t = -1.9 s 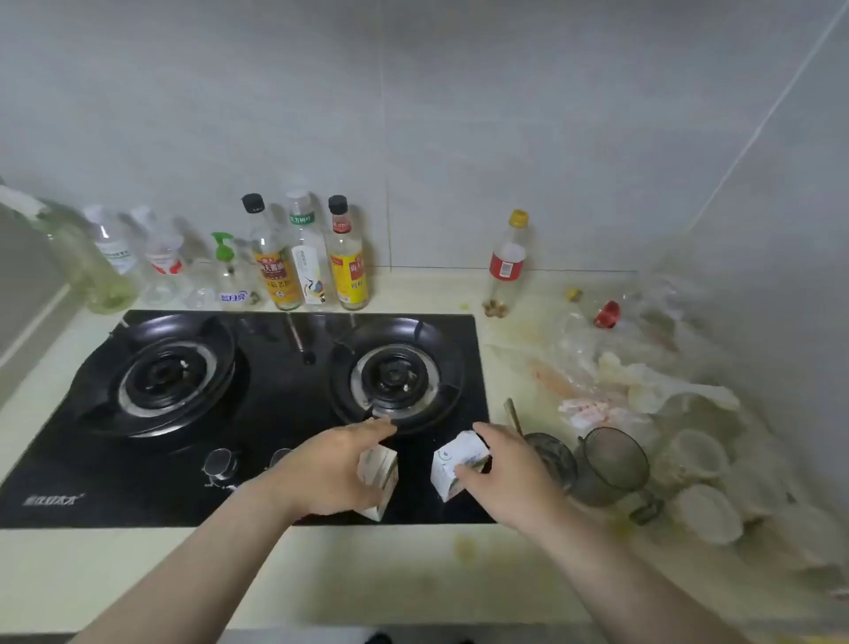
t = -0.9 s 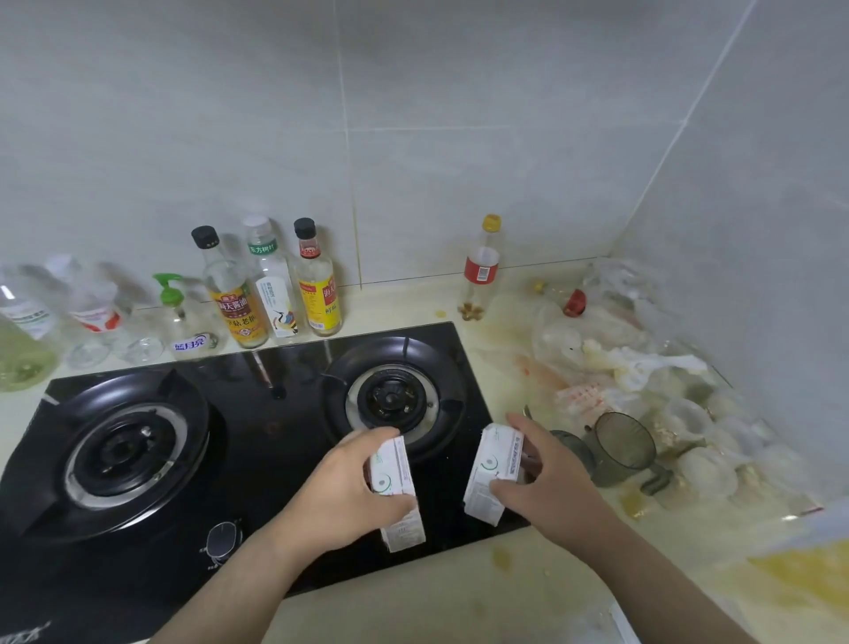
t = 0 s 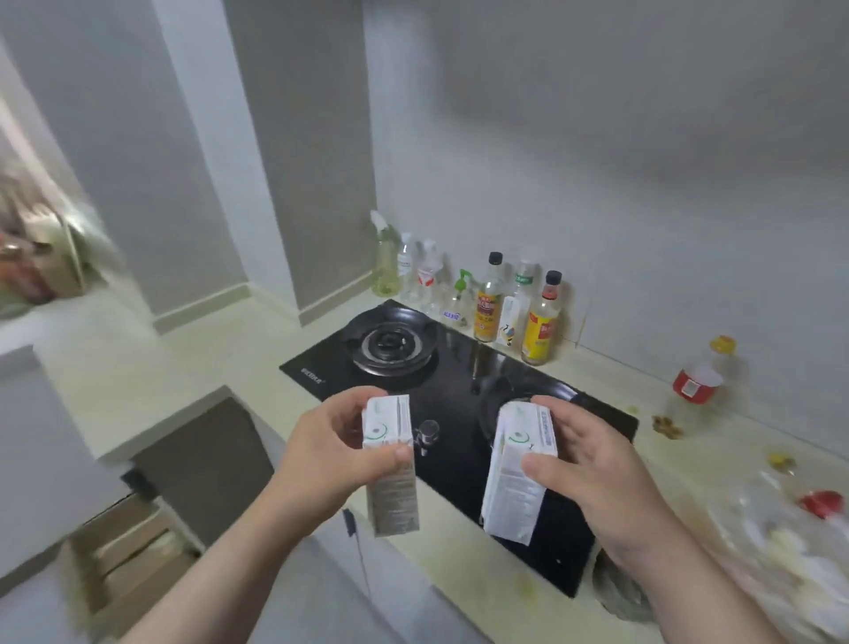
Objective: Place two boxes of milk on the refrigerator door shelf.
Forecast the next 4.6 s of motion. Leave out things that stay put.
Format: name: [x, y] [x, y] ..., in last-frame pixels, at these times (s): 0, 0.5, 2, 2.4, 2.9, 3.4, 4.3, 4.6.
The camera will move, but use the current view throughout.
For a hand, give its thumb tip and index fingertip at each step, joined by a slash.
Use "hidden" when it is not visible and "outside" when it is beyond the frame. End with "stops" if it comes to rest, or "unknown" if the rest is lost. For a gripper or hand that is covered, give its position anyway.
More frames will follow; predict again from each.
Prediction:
white milk carton: [390, 465] outside hidden hidden hidden hidden hidden hidden
white milk carton: [519, 471] outside hidden hidden hidden hidden hidden hidden
left hand: [409, 460]/[400, 418] outside unknown
right hand: [521, 468]/[525, 410] outside/[170, 546] unknown

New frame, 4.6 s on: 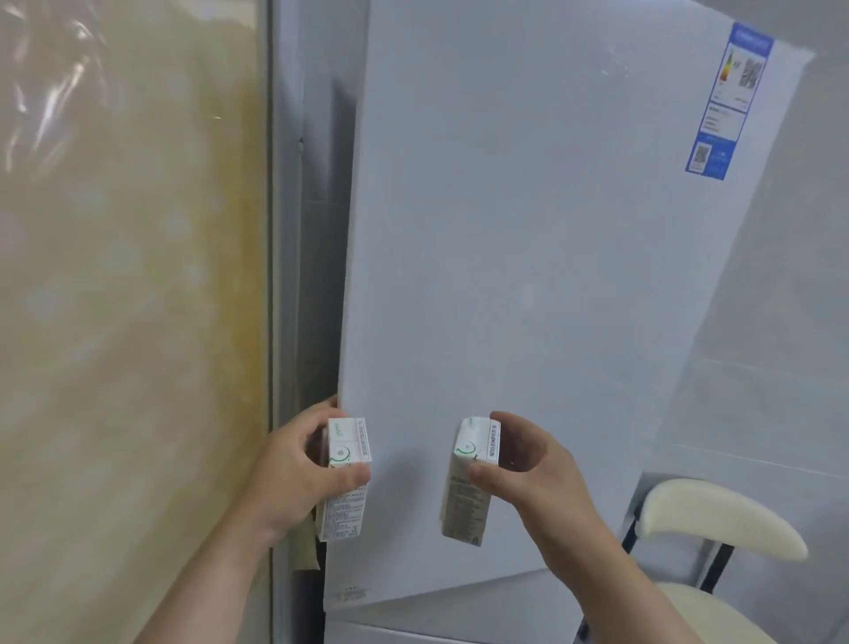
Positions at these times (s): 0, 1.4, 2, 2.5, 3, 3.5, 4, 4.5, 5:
white milk carton: [345, 478] outside outside outside outside [730, 431] [713, 446] [694, 463] [691, 474]
white milk carton: [470, 479] outside outside outside outside outside [839, 550] [802, 560] [779, 563]
white upper refrigerator door: [531, 292] outside outside outside outside stops

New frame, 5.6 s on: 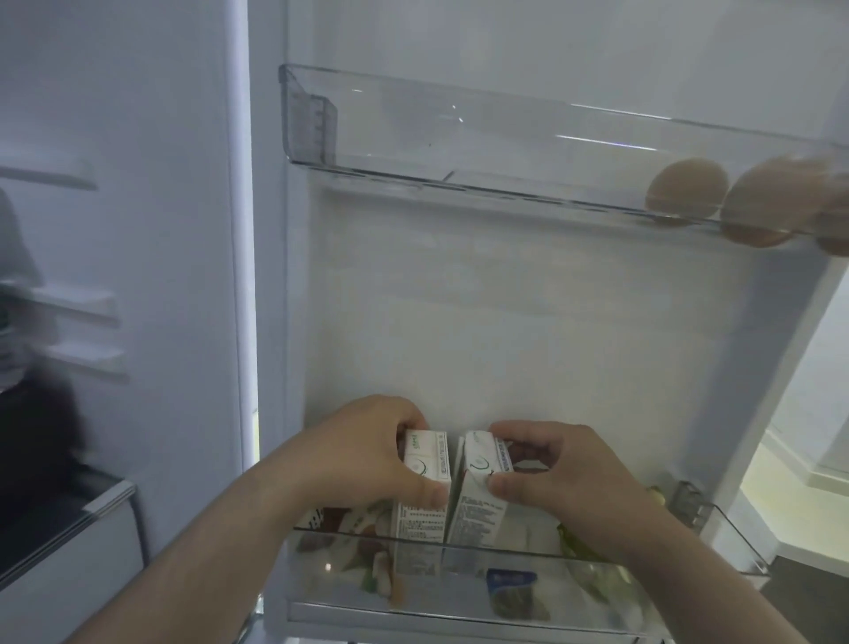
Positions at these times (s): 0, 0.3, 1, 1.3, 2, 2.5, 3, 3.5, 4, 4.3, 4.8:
white milk carton: [478, 499] [478, 506] [479, 505] [481, 504] [441, 488] [441, 488] [441, 488] [441, 488] hidden hidden hidden
white upper refrigerator door: [537, 312] [537, 312] [537, 312] [537, 312] [537, 312] [537, 312] [543, 318] [632, 368] [594, 425] [821, 481] [557, 533]
left hand: [451, 500]/[432, 445] [457, 502]/[437, 450] [443, 513]/[444, 460] [451, 491]/[445, 410] [703, 483]/[687, 441] [826, 563]/[773, 518] [839, 601]/[801, 571] outside outside unknown
right hand: [486, 490]/[483, 446] [484, 502]/[481, 435] [492, 500]/[475, 439] [504, 473]/[489, 420] [753, 471]/[681, 422] [795, 437]/[801, 417] [761, 414]/[745, 361] outside outside outside unknown

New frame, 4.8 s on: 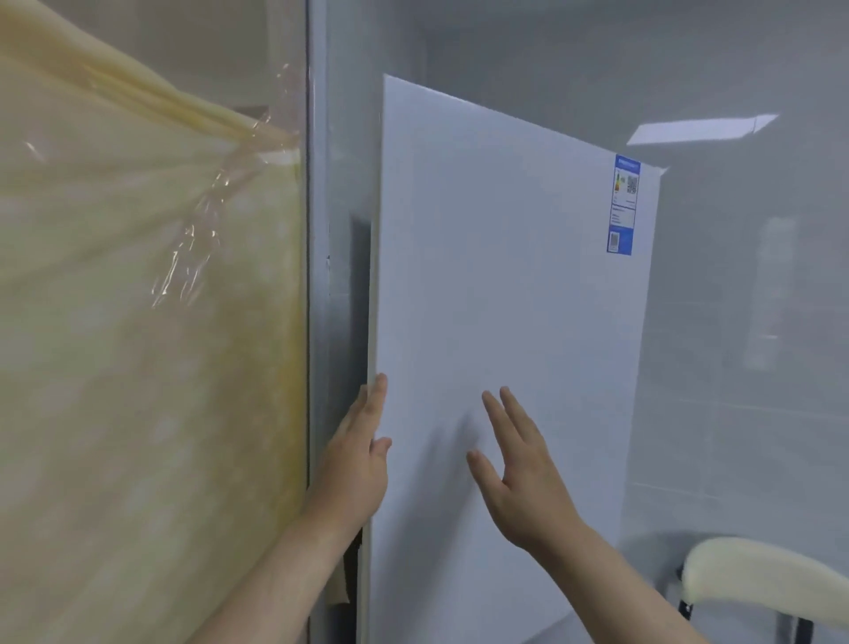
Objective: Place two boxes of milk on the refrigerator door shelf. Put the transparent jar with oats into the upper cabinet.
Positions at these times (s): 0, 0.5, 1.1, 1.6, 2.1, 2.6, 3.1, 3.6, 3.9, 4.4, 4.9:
white upper refrigerator door: [504, 365] [491, 347] [500, 348] [496, 343] [472, 339] [472, 339] [472, 339] hidden hidden hidden hidden
left hand: [385, 437]/[387, 373] [391, 394]/[355, 345] [412, 413]/[393, 349] [421, 416]/[400, 356] [421, 415]/[430, 406] [545, 462]/[554, 448] [839, 603]/outside outside outside unknown
right hand: [471, 449]/[484, 389] [441, 393]/[450, 353] [455, 413]/[467, 379] [458, 414]/[468, 374] [467, 414]/[465, 395] [633, 506]/[627, 483] outside unknown

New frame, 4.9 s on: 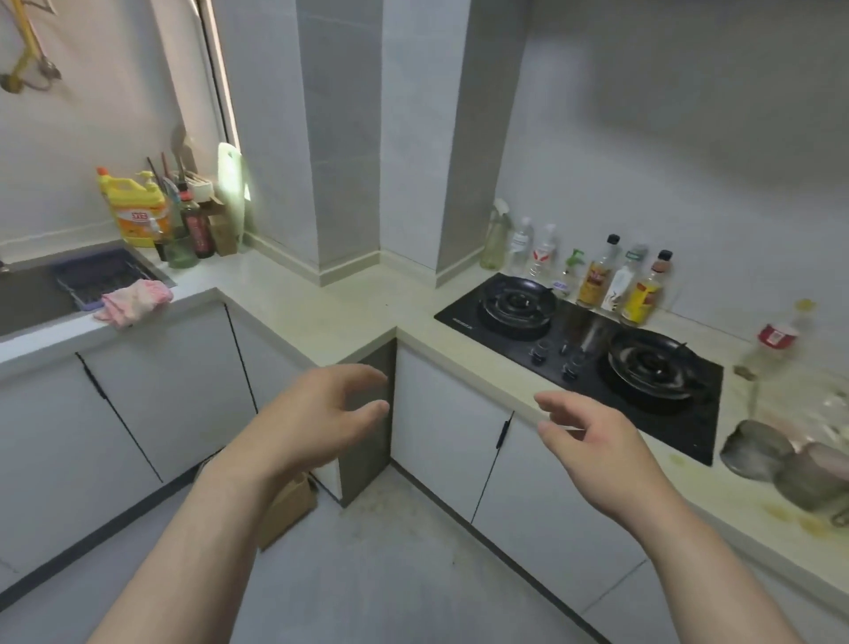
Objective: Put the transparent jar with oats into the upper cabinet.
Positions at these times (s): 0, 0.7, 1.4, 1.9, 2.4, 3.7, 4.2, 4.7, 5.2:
transparent jar of oats: hidden outside outside outside outside outside outside [833, 475] [832, 452]
left hand: [385, 395]/[389, 370] [652, 392]/[649, 374] [803, 436]/[800, 417] [772, 421]/[768, 405] outside/[847, 452] outside outside outside outside
right hand: [541, 422]/[528, 394] outside outside outside outside outside outside outside outside

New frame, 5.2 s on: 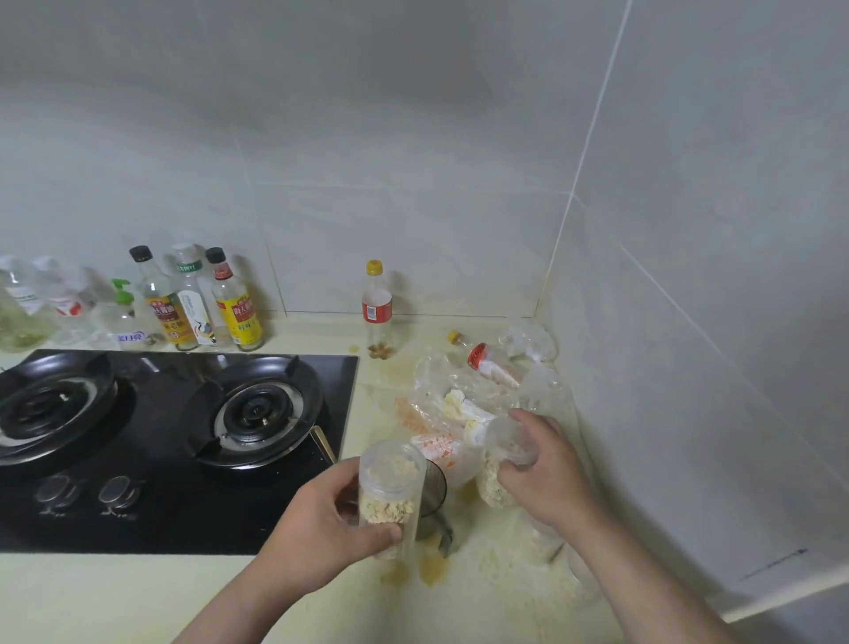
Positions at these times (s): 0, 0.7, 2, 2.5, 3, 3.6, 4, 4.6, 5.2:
transparent jar of oats: [390, 497] [342, 146] hidden hidden hidden hidden hidden hidden hidden
transparent jar of oats: [505, 461] [559, 155] hidden hidden hidden hidden hidden hidden hidden
left hand: [391, 540]/[390, 480] [337, 92]/[348, 47] unknown
right hand: [505, 464]/[504, 409] [560, 113]/[579, 12] unknown

